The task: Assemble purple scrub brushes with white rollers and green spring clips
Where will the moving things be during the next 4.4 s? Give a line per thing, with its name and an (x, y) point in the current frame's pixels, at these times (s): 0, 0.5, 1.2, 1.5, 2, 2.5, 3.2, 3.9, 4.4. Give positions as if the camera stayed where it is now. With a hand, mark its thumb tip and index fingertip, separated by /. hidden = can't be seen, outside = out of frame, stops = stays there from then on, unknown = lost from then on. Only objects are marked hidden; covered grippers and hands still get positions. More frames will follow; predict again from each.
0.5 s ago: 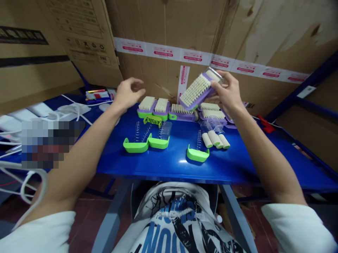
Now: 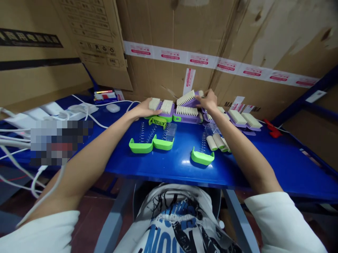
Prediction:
purple scrub brush with white bristles: (218, 111) (218, 111) (218, 111) (218, 111) (218, 111) (218, 111) (252, 77) (257, 97) (228, 105)
green spring clip: (202, 157) (202, 157) (202, 157) (202, 157) (202, 157) (202, 157) (202, 157) (196, 142) (169, 105)
left hand: (163, 111)/(155, 101) (166, 115)/(157, 101) (162, 114)/(154, 101) (163, 114)/(157, 102) (162, 113)/(156, 102) (162, 111)/(155, 100) (197, 142)/(206, 131) (188, 141)/(213, 139) (174, 103)/(175, 89)
right hand: (195, 97)/(200, 94) (195, 104)/(201, 104) (188, 116)/(185, 111) (221, 116)/(212, 108) (217, 120)/(208, 111) (218, 117)/(212, 110) (254, 79)/(258, 67) (228, 106)/(236, 82) (220, 116)/(221, 91)

